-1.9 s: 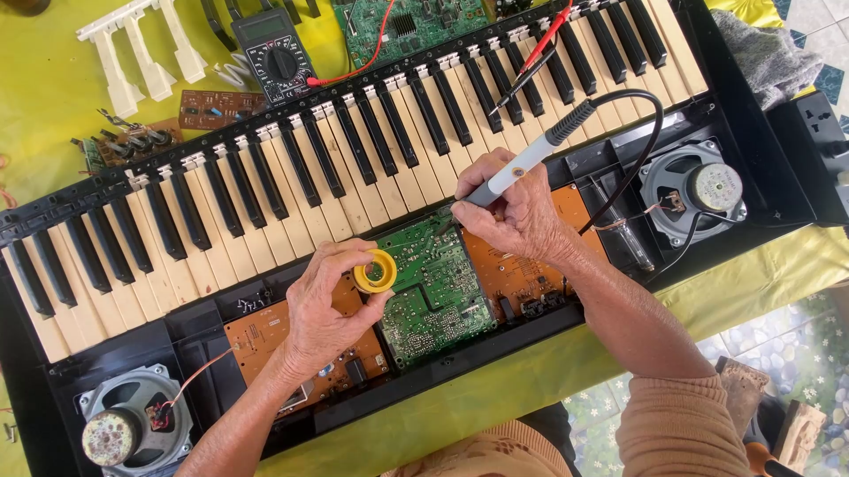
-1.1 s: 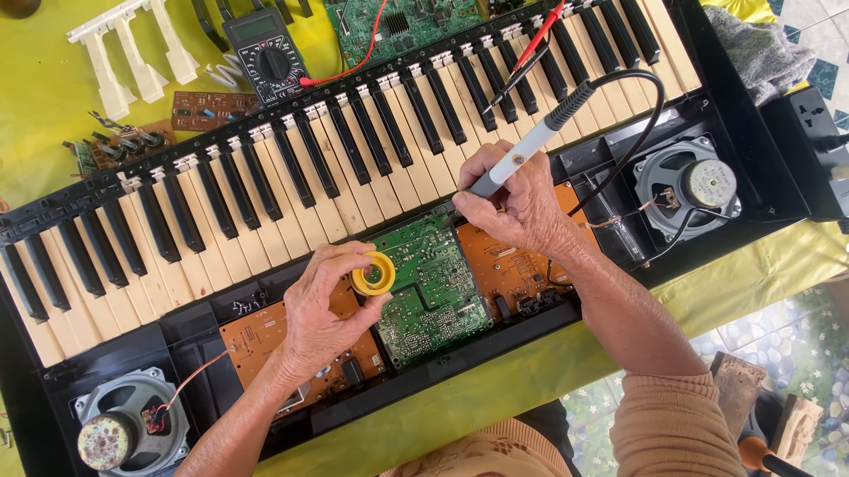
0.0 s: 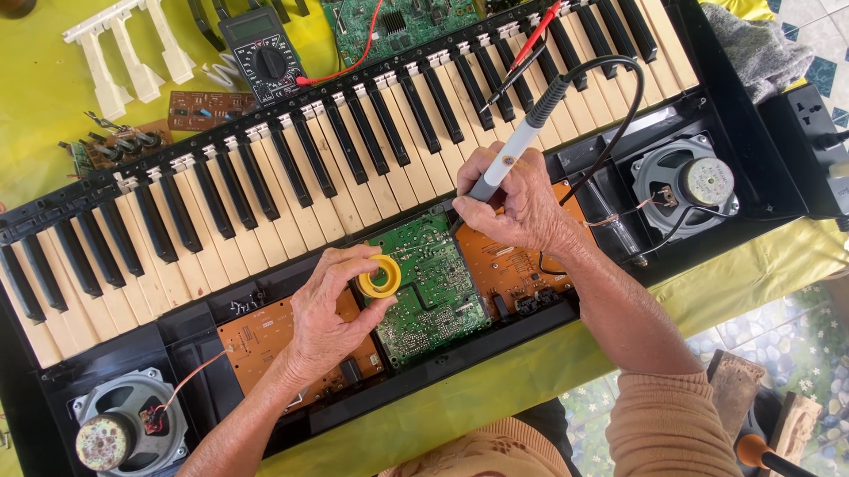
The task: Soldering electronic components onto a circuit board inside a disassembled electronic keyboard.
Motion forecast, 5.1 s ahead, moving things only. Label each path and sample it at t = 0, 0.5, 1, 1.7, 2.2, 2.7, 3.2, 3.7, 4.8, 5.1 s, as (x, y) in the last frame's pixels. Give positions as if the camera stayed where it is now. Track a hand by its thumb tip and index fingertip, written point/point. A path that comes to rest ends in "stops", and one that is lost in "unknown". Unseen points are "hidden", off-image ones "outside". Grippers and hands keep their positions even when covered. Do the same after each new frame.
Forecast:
white and gray soldering iron: (508, 158) (507, 159) (503, 164) (497, 170) (495, 168) (489, 170) (484, 179) (479, 187) (489, 171) (487, 166)
yellow solder wire spool: (379, 276) (378, 276) (367, 274) (359, 276) (358, 280) (342, 284) (334, 289) (329, 297) (342, 293) (354, 293)
left hand: (394, 290)/(377, 263) (393, 289)/(376, 261) (383, 288)/(366, 259) (374, 290)/(360, 259) (370, 292)/(357, 262) (354, 297)/(340, 267) (346, 303)/(332, 272) (341, 308)/(331, 277) (357, 305)/(343, 277) (369, 307)/(354, 279)
right hand: (456, 197)/(458, 191) (452, 197)/(455, 192) (447, 201)/(451, 196) (437, 210)/(441, 205) (435, 209)/(437, 204) (425, 209)/(423, 205) (419, 218)/(418, 212) (412, 226)/(409, 220) (423, 215)/(425, 212) (424, 212)/(429, 210)

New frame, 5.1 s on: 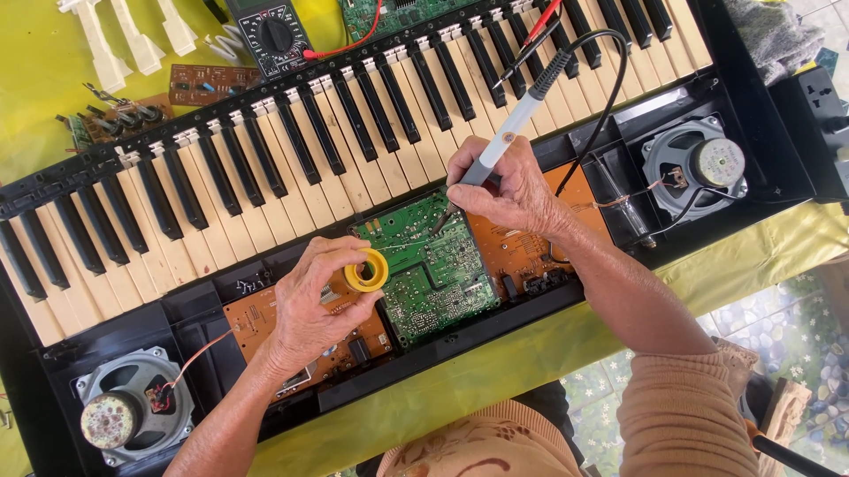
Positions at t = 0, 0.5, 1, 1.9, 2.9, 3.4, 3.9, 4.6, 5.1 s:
white and gray soldering iron: (503, 140) (504, 137) (510, 129) (517, 123) (527, 108) (524, 111) (503, 145) (490, 152) (490, 153)
yellow solder wire spool: (366, 269) (369, 269) (370, 269) (370, 270) (371, 272) (367, 273) (366, 275) (369, 280) (373, 286)
right hand: (438, 188)/(442, 186) (444, 183)/(448, 181) (449, 179)/(455, 179) (457, 170)/(463, 168) (468, 160)/(478, 158) (465, 163)/(474, 161) (441, 195)/(443, 191) (437, 201)/(437, 199) (437, 205)/(441, 203)

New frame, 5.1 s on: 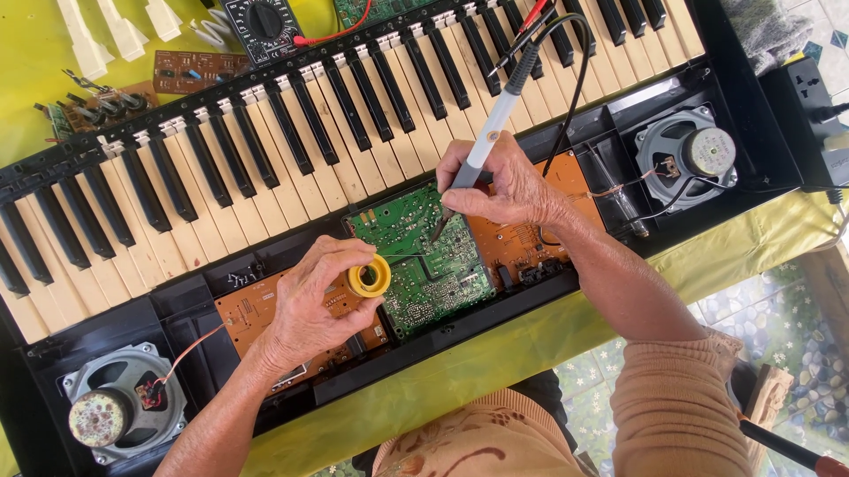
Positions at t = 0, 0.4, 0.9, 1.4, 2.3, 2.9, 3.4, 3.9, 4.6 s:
white and gray soldering iron: (487, 140) (490, 135) (492, 131) (491, 132) (502, 120) (501, 116) (519, 144) (583, 314) (499, 351)
yellow solder wire spool: (369, 276) (371, 268) (375, 268) (379, 271) (378, 269) (378, 269) (378, 273) (371, 283) (357, 340)
left hand: (380, 289)/(374, 257) (386, 282)/(375, 253) (387, 282)/(375, 253) (392, 286)/(383, 258) (391, 285)/(379, 257) (392, 286)/(380, 258) (394, 287)/(377, 261) (385, 296)/(376, 274) (375, 345)/(355, 332)
right hand: (433, 194)/(437, 192) (436, 189)/(440, 187) (439, 185)/(445, 183) (441, 188)/(447, 186) (449, 175)/(456, 172) (451, 173)/(458, 170) (470, 186)/(468, 179) (532, 296)/(522, 286) (448, 325)/(450, 311)

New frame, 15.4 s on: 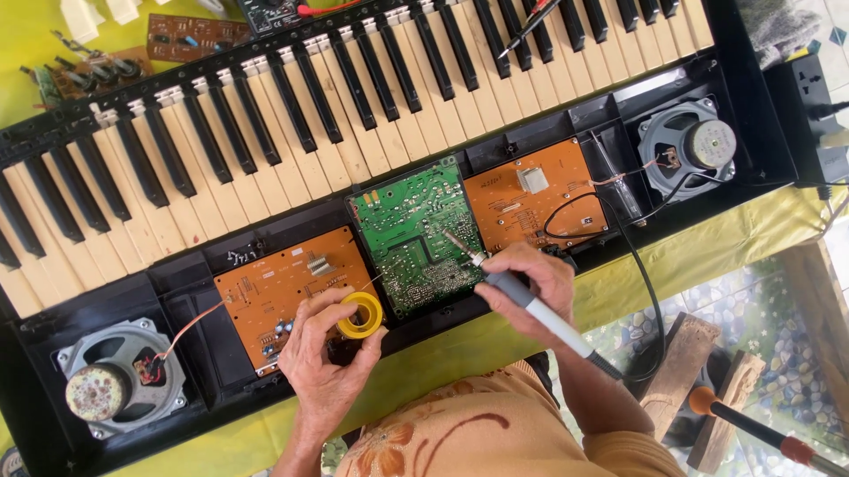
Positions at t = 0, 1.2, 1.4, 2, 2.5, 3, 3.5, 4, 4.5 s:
white and gray soldering iron: (536, 307) (564, 269) (564, 271) (568, 274) (560, 274) (556, 278) (557, 278) (593, 302) (567, 288)
yellow solder wire spool: (358, 315) (406, 251) (407, 252) (409, 258) (406, 257) (400, 257) (401, 256) (436, 271) (415, 262)
left hand: (381, 322)/(355, 306) (413, 261)/(415, 243) (413, 261)/(415, 243) (417, 267)/(416, 251) (416, 268)/(413, 252) (408, 268)/(407, 252) (410, 271)/(408, 253) (448, 284)/(438, 265) (428, 275)/(418, 258)
right hand: (478, 290)/(488, 271) (503, 246)/(514, 228) (500, 243)/(516, 225) (506, 243)/(525, 226) (495, 251)/(520, 230) (494, 254)/(508, 234) (496, 258)/(509, 240) (550, 285)/(559, 262) (531, 274)/(536, 248)

